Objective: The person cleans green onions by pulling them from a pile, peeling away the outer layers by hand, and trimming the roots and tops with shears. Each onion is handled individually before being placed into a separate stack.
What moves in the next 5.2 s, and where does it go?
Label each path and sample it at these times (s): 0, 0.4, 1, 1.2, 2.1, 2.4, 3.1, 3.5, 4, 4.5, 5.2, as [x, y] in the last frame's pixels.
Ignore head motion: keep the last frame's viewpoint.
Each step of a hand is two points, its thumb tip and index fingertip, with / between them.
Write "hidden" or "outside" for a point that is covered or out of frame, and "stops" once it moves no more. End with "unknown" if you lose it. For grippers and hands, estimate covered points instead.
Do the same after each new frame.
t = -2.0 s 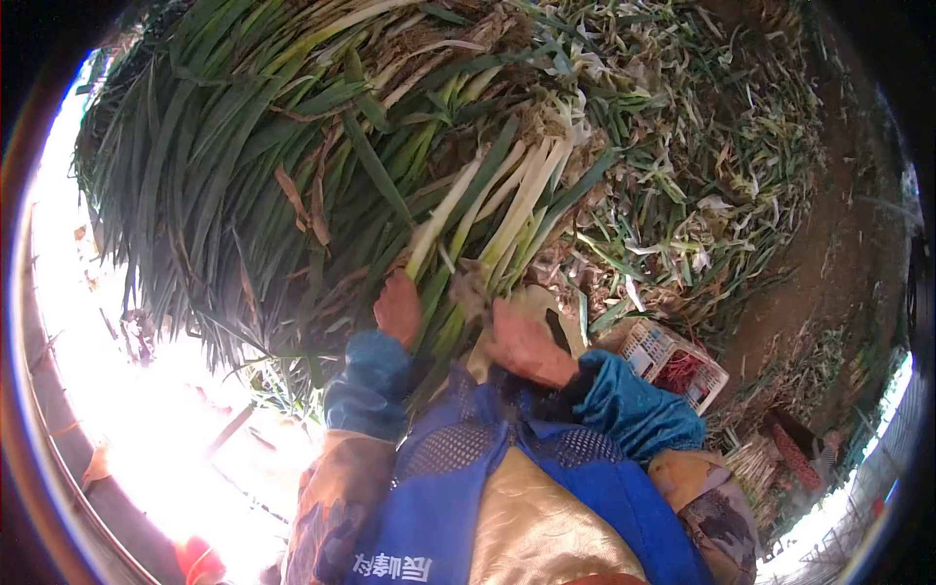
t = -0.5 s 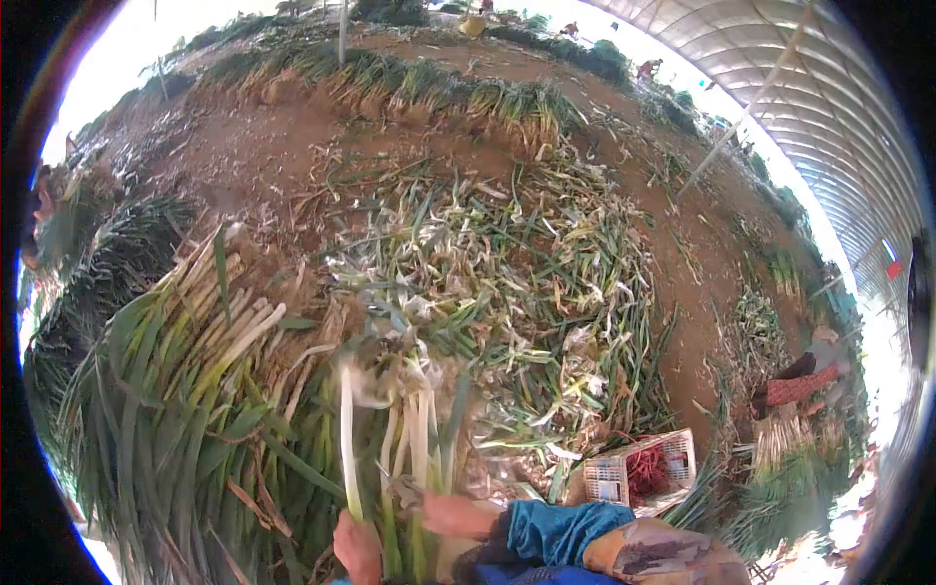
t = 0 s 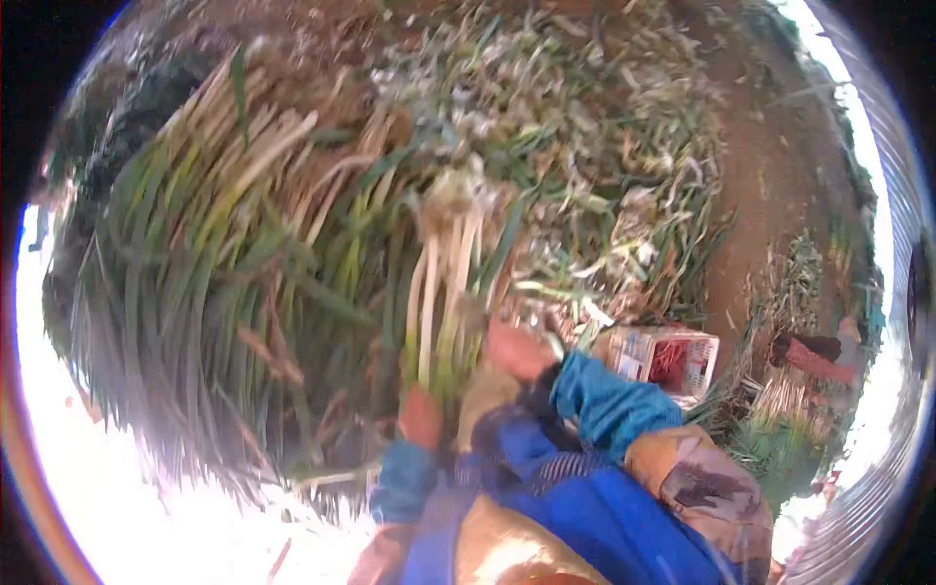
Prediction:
metal trimming tool with thin tip: [472, 314] [456, 289] [448, 276] [437, 276] [435, 310] [449, 317] [435, 315] [444, 310] [436, 315] [454, 290] [428, 300]
green onion: [426, 358] [426, 364] [413, 319] [413, 319] hidden hidden hidden hidden hidden hidden hidden
green onion: hidden [364, 222] [357, 219] [355, 221] [394, 318] [418, 293] hidden hidden hidden hidden hidden
green onion: hidden hidden hidden hidden hidden [383, 248] [399, 296] [399, 324] [397, 342] [382, 324] [417, 315]
left hand: [424, 402]/[420, 393] [435, 401]/[429, 393] [351, 276]/[338, 263] [347, 286]/[340, 274] [392, 374]/[388, 360] [392, 278]/[386, 272] [413, 350]/[401, 347] [422, 377]/[411, 368] [420, 394]/[408, 381] [455, 377]/[443, 365] [425, 428]/[422, 428]
right hand: [488, 349]/[490, 331] [476, 323]/[483, 308] [467, 310]/[474, 286] [457, 317]/[466, 284] [453, 346]/[462, 322] [465, 354]/[475, 328] [455, 345]/[464, 324] [459, 341]/[467, 319] [459, 341]/[464, 324] [477, 327]/[478, 312] [446, 330]/[452, 307]

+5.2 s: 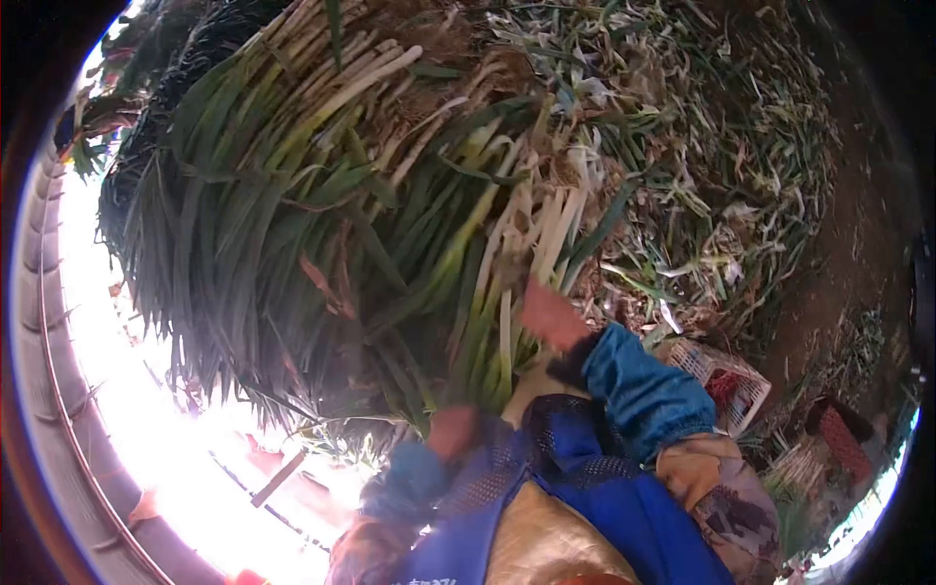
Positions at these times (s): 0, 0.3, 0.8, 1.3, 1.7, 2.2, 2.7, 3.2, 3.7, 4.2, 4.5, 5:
metal trimming tool with thin tip: [512, 273] [530, 269] [509, 304] [504, 292] [498, 294] [508, 306] [535, 306] [533, 258] [519, 275] [449, 250] [419, 312] [472, 298]
green onion: [462, 237] [469, 216] [460, 269] [456, 312] [454, 350] [450, 400] [497, 341] [497, 346] [478, 366] [478, 366] hidden hidden
green onion: hidden hidden hidden hidden hidden hidden hidden hidden hidden [305, 209] [336, 223] [364, 229]
left hand: [471, 401]/[468, 398] [468, 235]/[461, 223] [462, 287]/[450, 273] [459, 334]/[446, 318] [454, 381]/[441, 355] [453, 436]/[440, 407] [494, 377]/[481, 346] [489, 377]/[485, 353] [461, 450]/[458, 440] [298, 313]/[272, 293] [364, 364]/[356, 351] [391, 304]/[378, 299]
right hand: [522, 311]/[535, 287] [537, 316]/[554, 283] [522, 353]/[533, 320] [520, 331]/[531, 309] [517, 325]/[525, 303] [523, 345]/[533, 319] [547, 349]/[562, 312] [542, 303]/[556, 277] [526, 324]/[536, 292] [462, 302]/[473, 253] [451, 367]/[456, 311] [494, 340]/[502, 294]

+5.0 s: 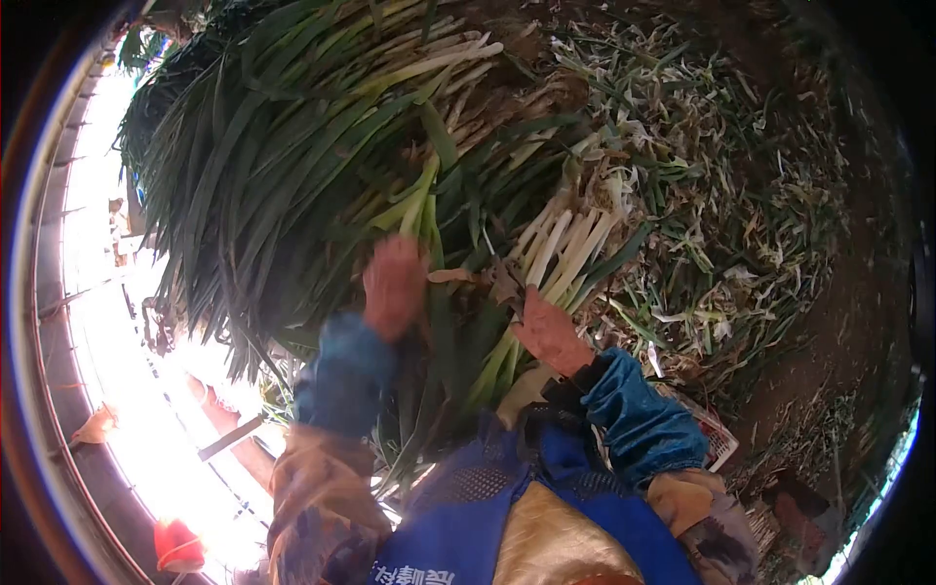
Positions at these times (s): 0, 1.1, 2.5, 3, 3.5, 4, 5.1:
metal trimming tool with thin tip: [503, 282] [478, 271] [517, 300] [493, 276] [466, 330] [467, 313] [499, 293]
green onion: [423, 187] [430, 273] [479, 343] [485, 357] stops
green onion: hidden [418, 224] [418, 224] [418, 224] [427, 263] [427, 302] [458, 334]
left hand: [428, 266]/[416, 258] [433, 301]/[406, 278] [450, 368]/[445, 352] [420, 255]/[412, 248] [431, 292]/[413, 283] [433, 338]/[424, 323] [457, 372]/[458, 359]
right hand: [515, 327]/[532, 286] [491, 314]/[508, 278] [527, 352]/[539, 318] [501, 322]/[517, 277] [489, 378]/[503, 330] [489, 355]/[506, 310] [512, 326]/[522, 314]

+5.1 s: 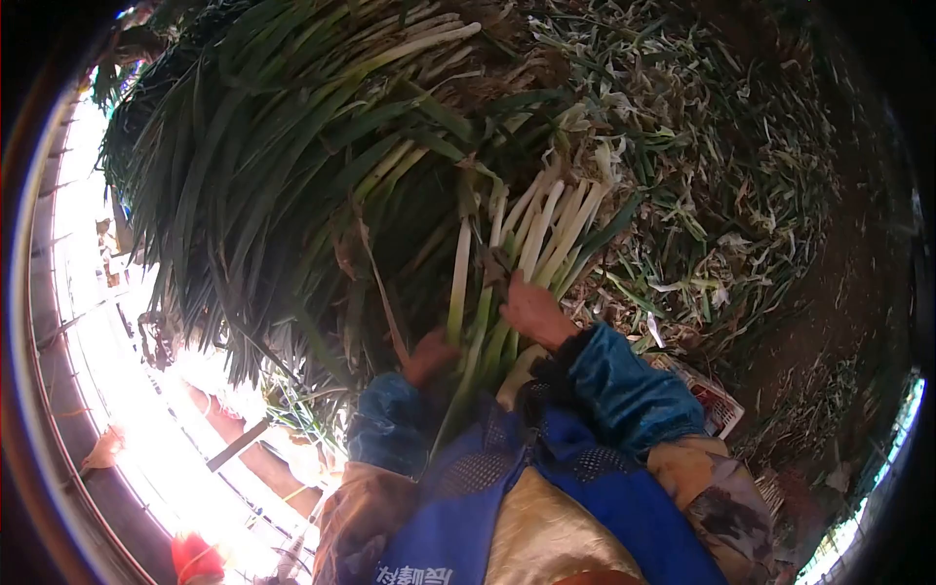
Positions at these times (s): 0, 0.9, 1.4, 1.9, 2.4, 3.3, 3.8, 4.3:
metal trimming tool with thin tip: [494, 268] [510, 264] [519, 240] [528, 235] [570, 264] [580, 256] [585, 251] [581, 243]
green onion: [456, 310] [471, 302] [491, 303] [497, 290] [537, 284] [531, 285] [520, 278] [510, 278]
left hand: [458, 352]/[457, 339] [469, 338]/[471, 325] [482, 283]/[483, 285] [496, 296]/[493, 290] [540, 309]/[539, 294] [537, 315]/[535, 299] [539, 316]/[536, 299] [474, 273]/[456, 244]
right hand: [510, 300]/[519, 287] [520, 299]/[534, 285] [523, 279]/[537, 264] [533, 275]/[548, 259] [576, 307]/[595, 282] [598, 262]/[614, 248] [592, 279]/[610, 255] [571, 284]/[592, 263]

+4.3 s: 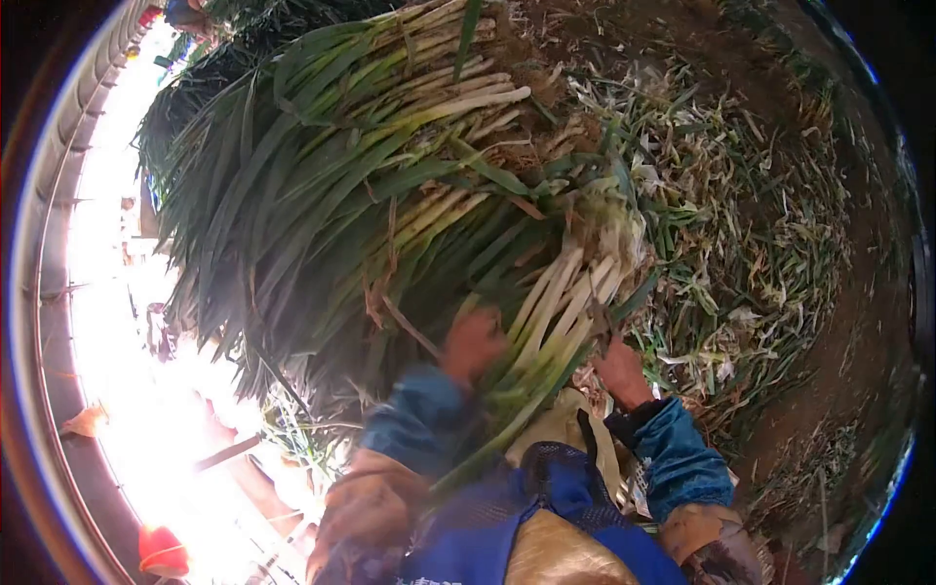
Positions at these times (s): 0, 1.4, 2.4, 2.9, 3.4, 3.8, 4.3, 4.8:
metal trimming tool with thin tip: [603, 322] [497, 316] [515, 339] [497, 363] [496, 346] [519, 336] [515, 344] [511, 328]
green onion: [398, 238] [424, 249] [466, 317] [467, 301] [461, 309] [471, 297] [468, 339] [470, 371]
left hand: [499, 340]/[485, 310] [412, 374]/[422, 348] [464, 377]/[451, 363] [450, 320]/[449, 315] [456, 333]/[454, 324] [467, 321]/[462, 311] [467, 363]/[453, 328] [469, 403]/[464, 366]
right hand: [589, 359]/[610, 341] [502, 360]/[521, 316] [526, 384]/[538, 350] [513, 400]/[524, 367] [510, 385]/[524, 357] [529, 379]/[542, 352] [524, 398]/[539, 367] [527, 374]/[541, 345]

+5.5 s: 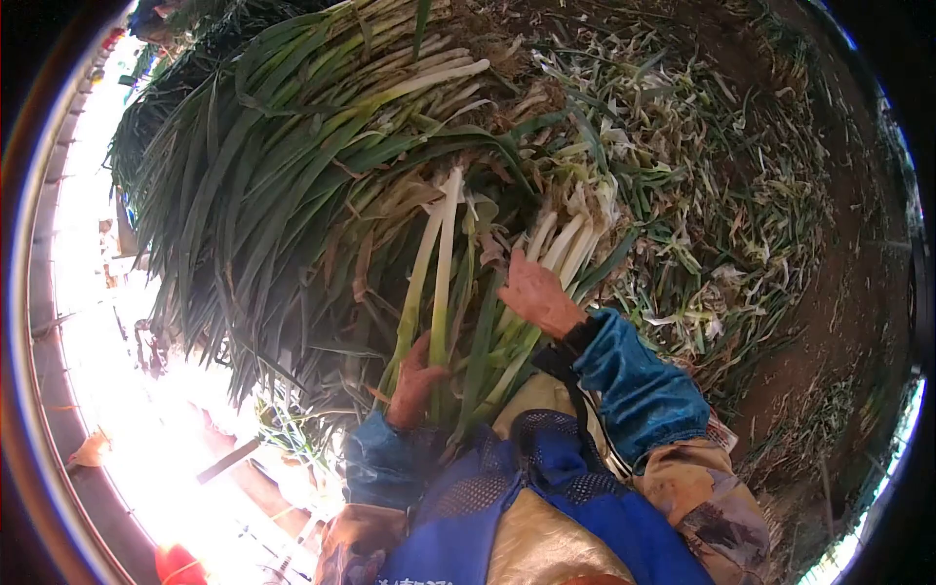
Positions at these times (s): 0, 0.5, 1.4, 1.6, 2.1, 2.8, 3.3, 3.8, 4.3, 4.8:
metal trimming tool with thin tip: [494, 246] [513, 279] [471, 369] [462, 363] [477, 322] [496, 255] [513, 229] [576, 285] [572, 256] [588, 272]
green onion: [439, 333] [514, 321] [466, 338] [466, 338] [466, 338] [466, 338] [481, 279] [537, 267] [523, 291] [469, 287]
green onion: [409, 314] [409, 314] [410, 325] [397, 328] [406, 326] [443, 312] [473, 272] [528, 271] [509, 297] [438, 287]
left hand: [445, 372]/[443, 331] [506, 366]/[502, 336] [413, 349]/[403, 340] [405, 342]/[394, 332] [415, 342]/[405, 318] [444, 344]/[435, 316] [479, 306]/[476, 285] [515, 304]/[510, 285] [516, 322]/[508, 311] [383, 268]/[368, 244]
right hand: [503, 293]/[517, 265] [538, 310]/[555, 284] [498, 413]/[505, 372] [489, 410]/[497, 375] [498, 377]/[510, 333] [517, 286]/[526, 267] [527, 270]/[530, 253] [567, 330]/[594, 302] [561, 295]/[578, 276] [587, 308]/[605, 290]

